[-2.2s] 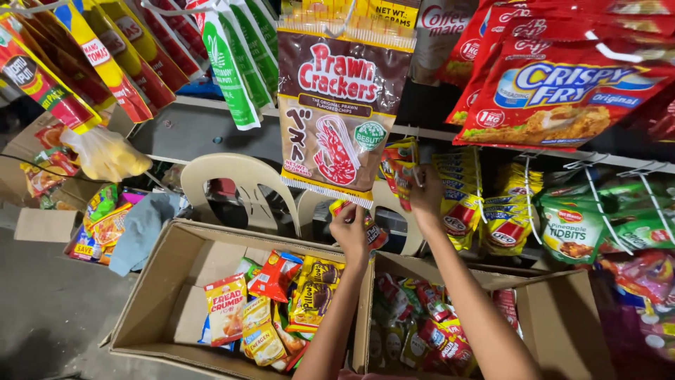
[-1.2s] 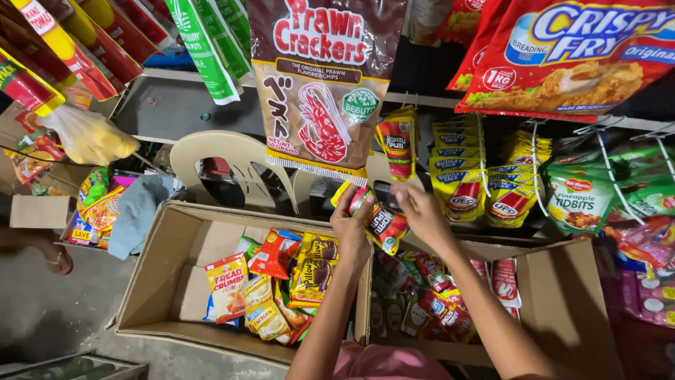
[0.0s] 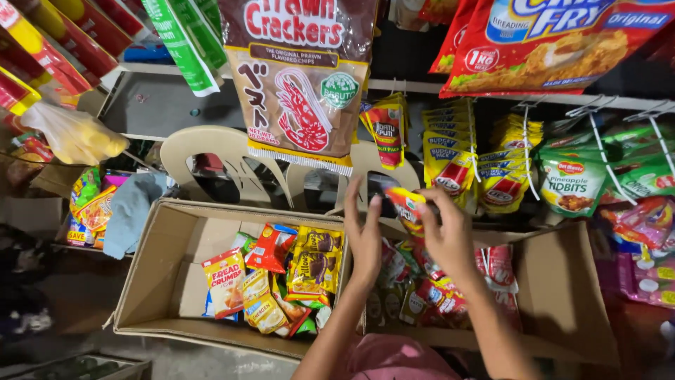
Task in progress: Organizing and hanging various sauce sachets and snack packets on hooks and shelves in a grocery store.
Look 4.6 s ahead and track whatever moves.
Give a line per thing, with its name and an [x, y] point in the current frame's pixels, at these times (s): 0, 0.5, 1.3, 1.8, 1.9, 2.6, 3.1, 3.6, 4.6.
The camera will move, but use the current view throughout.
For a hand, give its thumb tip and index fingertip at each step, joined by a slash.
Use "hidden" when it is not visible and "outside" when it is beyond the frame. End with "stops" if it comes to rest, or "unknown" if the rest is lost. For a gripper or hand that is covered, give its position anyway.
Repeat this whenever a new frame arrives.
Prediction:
red and yellow Datu Puti sachet: [407, 208] [401, 188] [401, 167] [388, 139] [387, 138] [385, 145] [396, 131] stops
left hand: [372, 200]/[348, 179] [391, 160]/[391, 158] [394, 144]/[395, 146] [388, 125]/[387, 124] [388, 123]/[385, 121] [383, 151]/[384, 148] [372, 165]/[373, 163] [400, 245]/[401, 249] [392, 302]/[397, 297]
right hand: [418, 202]/[418, 195] [405, 156]/[419, 147] [411, 144]/[411, 141] [400, 122]/[400, 122] [400, 121]/[399, 119] [401, 120]/[402, 120] [419, 132]/[419, 120] [434, 257]/[436, 266] [445, 278]/[442, 279]

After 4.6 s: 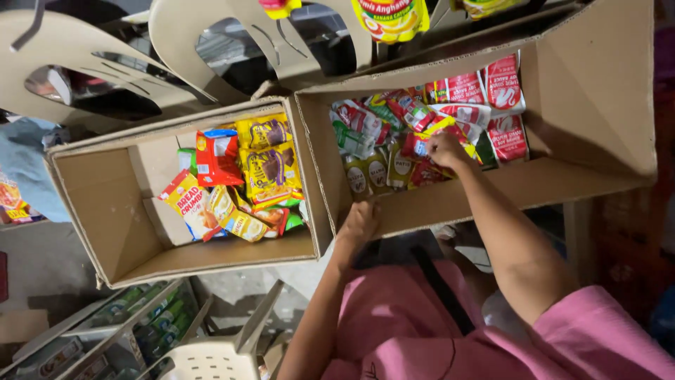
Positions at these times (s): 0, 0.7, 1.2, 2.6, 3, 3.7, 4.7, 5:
red and yellow Datu Puti sachet: hidden hidden hidden [431, 138] [446, 139] [382, 190] [323, 101] [313, 94]
red and yellow Datu Puti sachet: hidden hidden hidden hidden hidden [330, 246] [255, 195] [255, 177]
left hand: [370, 209]/[374, 202] [403, 203]/[396, 203] [393, 209]/[394, 201] [400, 216]/[399, 206] [398, 209]/[392, 195] [316, 247]/[334, 229] [185, 216]/[220, 187] [192, 192]/[226, 164]
right hand: [431, 150]/[428, 152] [423, 131]/[425, 122] [423, 120]/[424, 105] [440, 132]/[436, 123] [463, 146]/[460, 132] [342, 200]/[349, 201] [162, 74]/[187, 104] [168, 61]/[183, 71]

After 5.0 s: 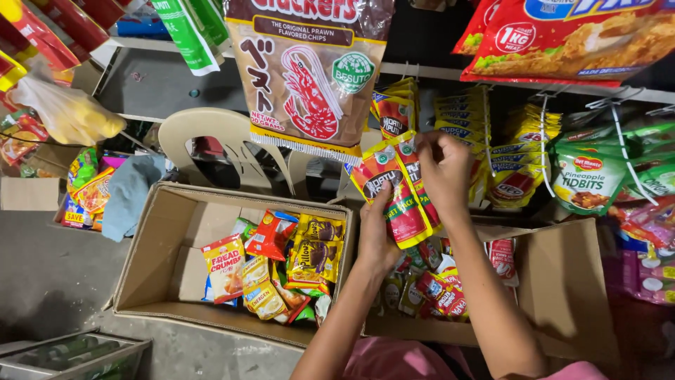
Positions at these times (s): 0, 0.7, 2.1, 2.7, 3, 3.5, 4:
red and yellow Datu Puti sachet: [417, 177] [392, 143] [390, 126] stops
red and yellow Datu Puti sachet: [390, 196] [354, 194] [397, 187] [397, 172] [396, 166] [393, 150] [402, 144]
left hand: [385, 184]/[398, 181] [344, 185]/[366, 180] [392, 161]/[395, 162] [389, 144]/[391, 152] [388, 136]/[387, 132] [390, 136]/[391, 132] [396, 197]/[398, 190]
right hand: [418, 139]/[415, 143] [411, 117]/[408, 118] [416, 158]/[415, 174] [415, 139]/[411, 155] [411, 131]/[408, 147] [411, 130]/[408, 145] [410, 191]/[412, 195]

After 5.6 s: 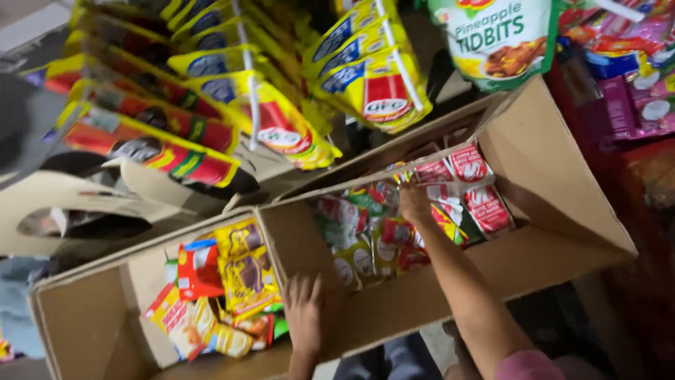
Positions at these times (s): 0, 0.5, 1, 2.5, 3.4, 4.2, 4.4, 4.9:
red and yellow Datu Puti sachet: hidden hidden [403, 179] outside outside outside stops
red and yellow Datu Puti sachet: hidden hidden hidden [217, 317] [219, 307] [216, 319] [199, 306] [200, 331]
left hand: [326, 295]/[323, 274] [299, 316]/[287, 305] [306, 308]/[281, 295] [170, 364]/[219, 319] [182, 332]/[174, 306] [164, 351]/[170, 322] [110, 367]/[117, 330] outside/[54, 365]
right hand: [405, 196]/[404, 193] [407, 172]/[408, 175] [413, 185]/[415, 187] [214, 378]/[215, 359] outside [128, 243]/[127, 222] [214, 283]/[213, 279] [170, 376]/[176, 355]

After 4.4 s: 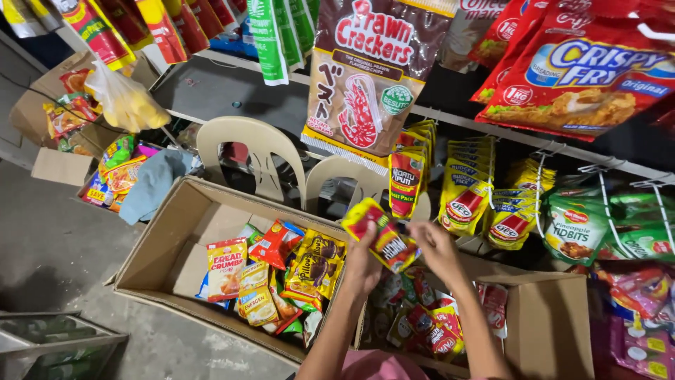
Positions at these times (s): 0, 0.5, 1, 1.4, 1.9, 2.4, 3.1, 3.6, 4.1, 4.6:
red and yellow Datu Puti sachet: [381, 235] [417, 239] [410, 254] [413, 232] [410, 199] [409, 196] [405, 181] [401, 176] stops
left hand: [374, 223]/[375, 213] [370, 221]/[339, 204] [419, 241]/[421, 241] [410, 204]/[412, 203] [411, 171]/[413, 173] [409, 167]/[409, 167] [406, 178]/[406, 179] [389, 208]/[390, 203] [382, 271]/[383, 241] [386, 276]/[389, 242]
right hand: [416, 229]/[409, 228] [437, 238]/[438, 234] [424, 229]/[425, 220] [430, 203]/[427, 210] [428, 168]/[422, 177] [426, 166]/[420, 175] [424, 163]/[421, 166] [401, 216]/[403, 207] [411, 329]/[414, 325] [410, 334]/[414, 337]

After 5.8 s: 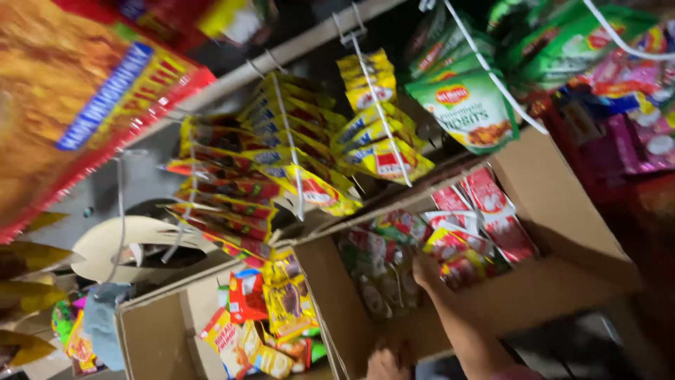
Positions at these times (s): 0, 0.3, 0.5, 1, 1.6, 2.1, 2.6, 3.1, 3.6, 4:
yellow Patis fish sauce sachet: hidden hidden hidden hidden [391, 301] [361, 336] [257, 370] outside [149, 353] [154, 303]
yellow Patis fish sauce sachet: hidden hidden hidden hidden [411, 264] [388, 250] [265, 357] [192, 360] [122, 363] [130, 317]
left hand: [405, 345]/[401, 337] [392, 337]/[386, 316] [393, 316]/[383, 298] [398, 313]/[400, 308] [385, 315]/[385, 310] [344, 325]/[343, 315] outside/[265, 361] outside [105, 334]/[113, 321] [95, 285]/[108, 275]
right hand: [414, 259]/[410, 249] [397, 245]/[396, 243] [404, 273]/[401, 269] [403, 264]/[408, 275] [411, 255]/[413, 249] [401, 271]/[404, 226] outside/[251, 367] [199, 371]/[208, 358] [126, 317]/[143, 320] [129, 266]/[146, 271]

